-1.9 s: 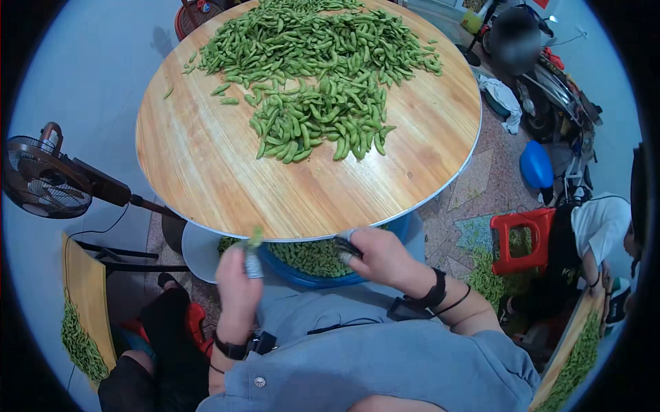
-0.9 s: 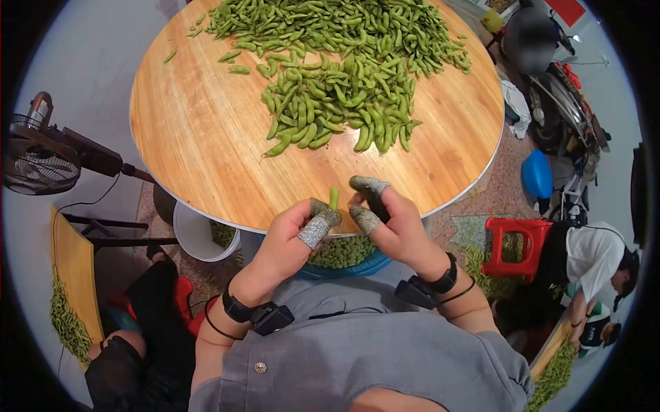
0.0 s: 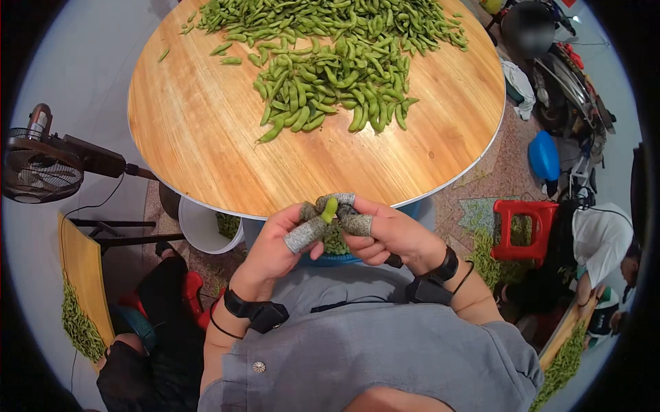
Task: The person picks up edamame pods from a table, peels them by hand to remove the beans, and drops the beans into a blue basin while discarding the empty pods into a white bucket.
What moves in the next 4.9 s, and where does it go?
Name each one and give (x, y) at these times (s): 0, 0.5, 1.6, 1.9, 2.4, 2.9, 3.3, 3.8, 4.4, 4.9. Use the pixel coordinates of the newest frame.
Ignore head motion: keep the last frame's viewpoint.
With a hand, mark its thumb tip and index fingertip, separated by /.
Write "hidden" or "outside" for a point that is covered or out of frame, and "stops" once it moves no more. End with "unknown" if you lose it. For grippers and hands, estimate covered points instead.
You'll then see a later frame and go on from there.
small black peeling knife: (351, 214) (357, 206) (364, 231) (357, 245) (351, 246) (360, 232) (352, 233) (357, 224) (364, 211) (358, 218)
green edamame pod: (329, 210) (336, 201) (337, 243) (335, 251) (327, 242) (277, 233) hidden hidden hidden hidden
green edamame pod: (271, 132) (271, 132) (271, 132) (271, 132) (271, 132) (271, 132) (271, 132) (301, 164) (338, 203) (333, 201)
left hand: (321, 225)/(327, 221) (330, 221)/(329, 211) (323, 252)/(317, 249) (324, 250)/(329, 254) (323, 253)/(315, 245) (265, 242)/(260, 241) (224, 201)/(221, 184) (283, 187)/(282, 178) (327, 224)/(328, 215) (328, 223)/(325, 216)
right hand: (353, 227)/(329, 212) (357, 220)/(335, 199) (361, 241)/(365, 232) (345, 255)/(339, 243) (340, 257)/(346, 243) (361, 239)/(370, 235) (345, 244)/(350, 232) (355, 236)/(343, 211) (361, 228)/(340, 199) (356, 236)/(335, 210)

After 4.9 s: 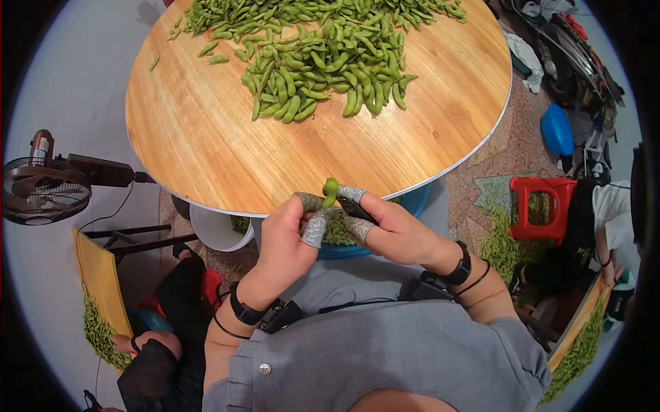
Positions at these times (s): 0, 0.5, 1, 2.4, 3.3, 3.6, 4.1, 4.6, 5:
small black peeling knife: (356, 210) (353, 213) (358, 206) (356, 222) (384, 121) (366, 158) (359, 204) (354, 223) (363, 230)
green edamame pod: (330, 193) (334, 203) (335, 191) (273, 230) hidden hidden hidden hidden hidden
green edamame pod: (351, 102) (351, 102) (351, 102) (351, 102) (350, 120) (318, 157) (331, 193) (330, 222) (339, 225)
left hand: (324, 218)/(320, 210) (322, 216)/(327, 215) (333, 215)/(326, 207) (264, 242)/(265, 250) (316, 167)/(315, 157) (323, 177)/(329, 169) (328, 209)/(331, 199) (331, 226)/(328, 231) (332, 241)/(335, 243)
right hand: (354, 230)/(331, 203) (354, 224)/(329, 208) (358, 223)/(338, 210) (357, 233)/(361, 216) (374, 137)/(384, 129) (348, 174)/(347, 160) (358, 219)/(337, 188) (355, 236)/(330, 218) (367, 244)/(350, 237)

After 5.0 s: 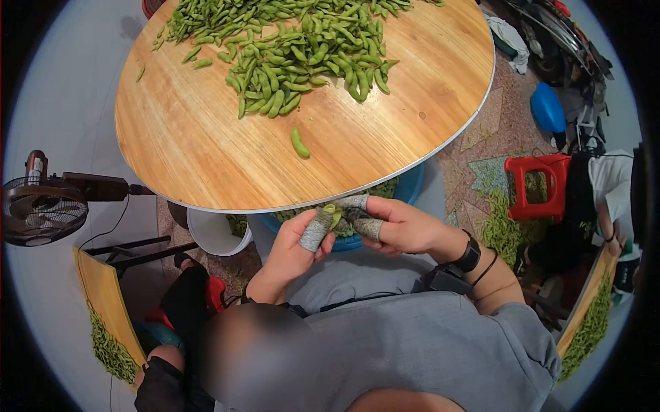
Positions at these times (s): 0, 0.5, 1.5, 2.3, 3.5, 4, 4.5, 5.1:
small black peeling knife: (357, 215) (371, 205) (386, 208) (336, 155) (345, 213) (347, 222) (357, 218) (344, 223)
green edamame pod: (332, 213) (342, 223) (366, 218) hidden hidden hidden hidden hidden
green edamame pod: (299, 143) (299, 143) (299, 143) (299, 143) (323, 200) (330, 219) (334, 210) (334, 229)
left hand: (326, 230)/(330, 232) (332, 244)/(339, 242) (363, 228)/(367, 234) (222, 246)/(210, 248) (319, 224)/(317, 216) (335, 234)/(329, 229) (327, 231)/(330, 231) (332, 245)/(327, 239)
right hand: (361, 229)/(344, 223) (365, 218)/(367, 205) (379, 220)/(377, 217) (330, 168)/(344, 157) (345, 229)/(329, 205) (353, 235)/(333, 228) (351, 231)/(341, 223) (343, 236)/(348, 221)

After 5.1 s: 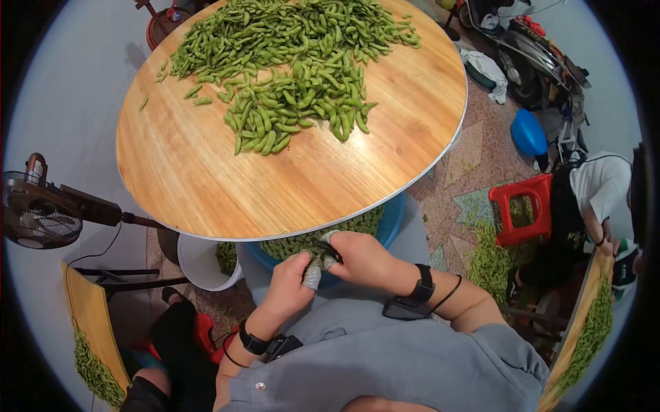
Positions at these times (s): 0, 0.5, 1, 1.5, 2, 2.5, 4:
small black peeling knife: (330, 250) (337, 244) (350, 232) (357, 141) (337, 151) (324, 226) (340, 217)
green edamame pod: (321, 257) (323, 257) (329, 243) (247, 257) hidden hidden hidden
green edamame pod: hidden hidden hidden hidden (324, 177) (301, 219) (320, 234)
left hand: (319, 270)/(314, 265) (321, 262)/(320, 263) (323, 254)/(324, 240) (241, 264)/(242, 250) (231, 246)/(227, 229) (301, 234)/(307, 231) (325, 254)/(327, 247)
right hand: (329, 262)/(333, 249) (334, 258)/(327, 250) (343, 243)/(340, 234) (351, 147)/(357, 139) (326, 164)/(333, 163) (330, 240)/(307, 217) (328, 235)/(322, 226)

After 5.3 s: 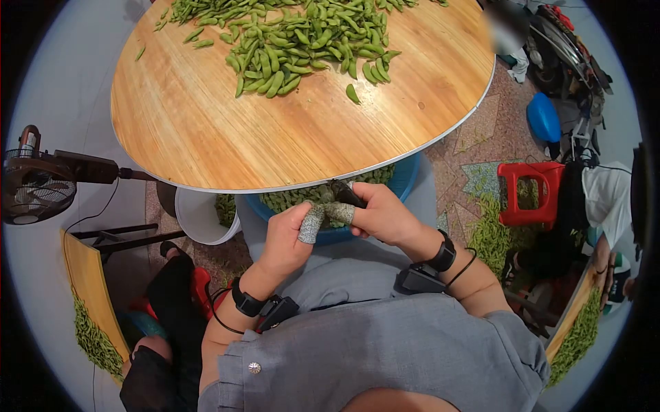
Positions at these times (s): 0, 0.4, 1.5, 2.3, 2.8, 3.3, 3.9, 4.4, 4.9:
small black peeling knife: (348, 195) (345, 203) (345, 205) (346, 210) (363, 191) (341, 213) (348, 91) (349, 144) (339, 163)
green edamame pod: (323, 210) (318, 218) (327, 209) (332, 206) (339, 198) (312, 232) hidden hidden hidden
short green edamame pod: (353, 94) (353, 94) (353, 94) (353, 94) (353, 94) (353, 94) (337, 103) (317, 162) (313, 160)
left hand: (319, 217)/(318, 216) (325, 219)/(330, 223) (315, 202)/(323, 215) (320, 219)/(317, 211) (328, 218)/(324, 207) (312, 238)/(310, 220) (166, 218)/(150, 204) (300, 170)/(312, 174) (307, 173)/(310, 170)
right hand: (337, 208)/(332, 207) (330, 214)/(330, 220) (342, 221)/(343, 214) (343, 220)/(354, 211) (349, 205)/(341, 197) (331, 232)/(322, 236) (341, 104)/(357, 101) (330, 159)/(318, 147) (351, 180)/(317, 149)

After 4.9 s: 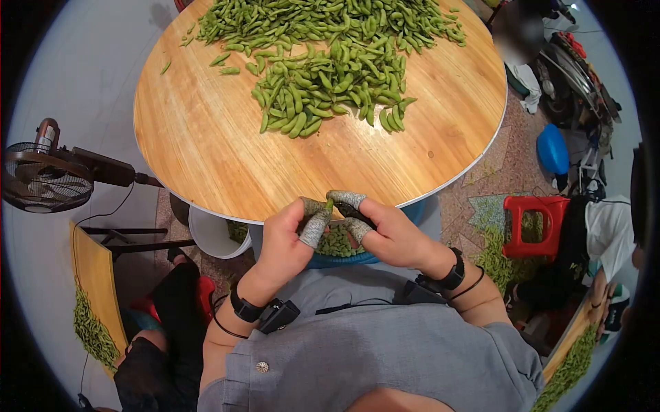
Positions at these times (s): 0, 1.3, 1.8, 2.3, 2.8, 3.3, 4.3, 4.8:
small black peeling knife: (352, 211) (361, 215) (362, 237) (369, 101) (369, 212) (369, 210) (354, 216) (356, 212)
short green edamame pod: (329, 205) (343, 223) (292, 227) hidden hidden hidden hidden hidden
green edamame pod: hidden hidden hidden hidden (351, 208) (336, 204) (334, 212) (332, 203)
left hand: (323, 216)/(326, 214) (336, 234)/(340, 239) (293, 240)/(293, 234) (201, 238)/(191, 235) (343, 216)/(345, 215) (330, 220)/(336, 217) (324, 225)/(333, 222) (330, 221)/(325, 213)
right hand: (361, 226)/(333, 197) (352, 228)/(354, 212) (362, 240)/(361, 226) (367, 118)/(380, 108) (377, 216)/(363, 201) (367, 221)/(357, 192) (358, 232)/(330, 212) (359, 232)/(334, 209)

